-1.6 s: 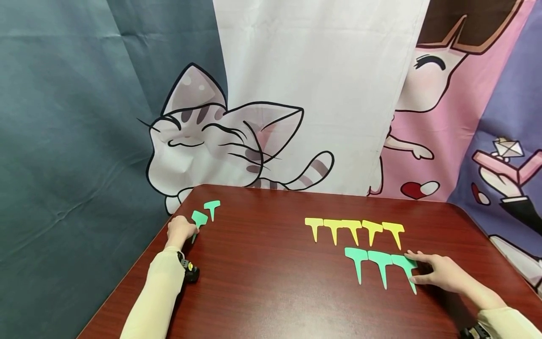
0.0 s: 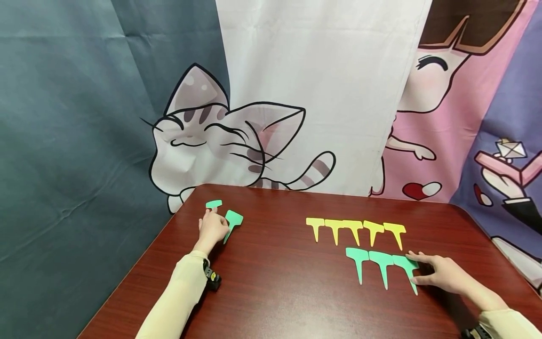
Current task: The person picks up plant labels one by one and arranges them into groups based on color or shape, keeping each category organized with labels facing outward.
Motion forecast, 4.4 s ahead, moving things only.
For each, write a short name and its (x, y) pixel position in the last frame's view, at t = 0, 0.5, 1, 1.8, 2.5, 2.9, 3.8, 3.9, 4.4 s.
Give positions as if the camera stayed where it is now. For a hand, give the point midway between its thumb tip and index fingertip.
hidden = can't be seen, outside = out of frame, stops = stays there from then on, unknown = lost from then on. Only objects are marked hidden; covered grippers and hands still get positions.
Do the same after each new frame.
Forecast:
green T-shaped plant label: (233, 221) (250, 224) (266, 229) (294, 240) (313, 249) (322, 252) (333, 254) (335, 254) (338, 255)
left hand: (221, 231) (240, 235) (254, 239) (282, 248) (302, 258) (312, 262) (324, 263) (326, 263) (331, 263)

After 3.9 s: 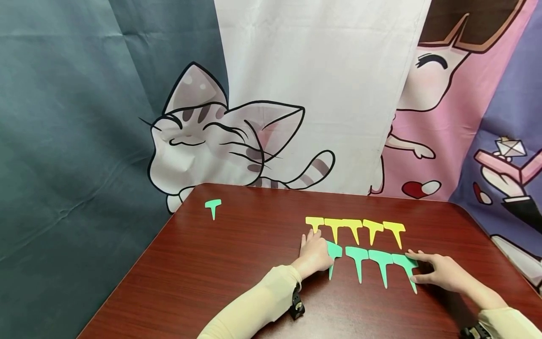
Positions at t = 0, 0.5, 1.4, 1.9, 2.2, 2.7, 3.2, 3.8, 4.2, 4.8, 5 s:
left hand: (326, 262) (330, 262) (333, 263) (327, 258) (320, 239) (295, 225) (266, 215) (236, 211) (221, 210) (209, 211) (208, 210)

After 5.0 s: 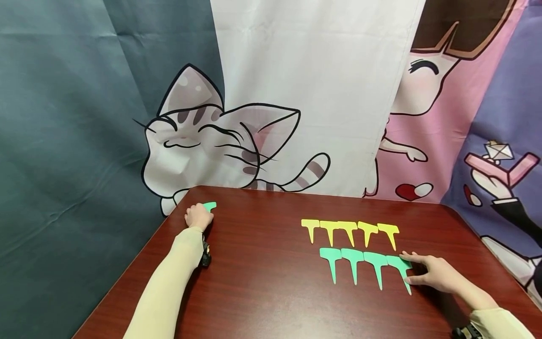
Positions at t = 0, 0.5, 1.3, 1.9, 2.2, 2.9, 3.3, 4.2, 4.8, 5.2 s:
green T-shaped plant label: (209, 207) (211, 207) (211, 207) (212, 206) (212, 206) (212, 206) (214, 206) (219, 207) (230, 210) (238, 212)
left hand: (203, 213) (202, 211) (201, 211) (201, 212) (202, 212) (201, 211) (202, 210) (208, 218) (219, 220) (226, 221)

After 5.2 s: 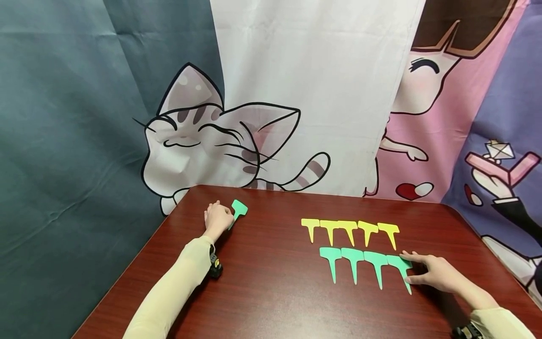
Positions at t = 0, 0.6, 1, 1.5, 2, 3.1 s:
green T-shaped plant label: (238, 211) (255, 217) (264, 224) (276, 234) (285, 241) (303, 249)
left hand: (226, 220) (241, 225) (249, 233) (262, 243) (276, 252) (295, 262)

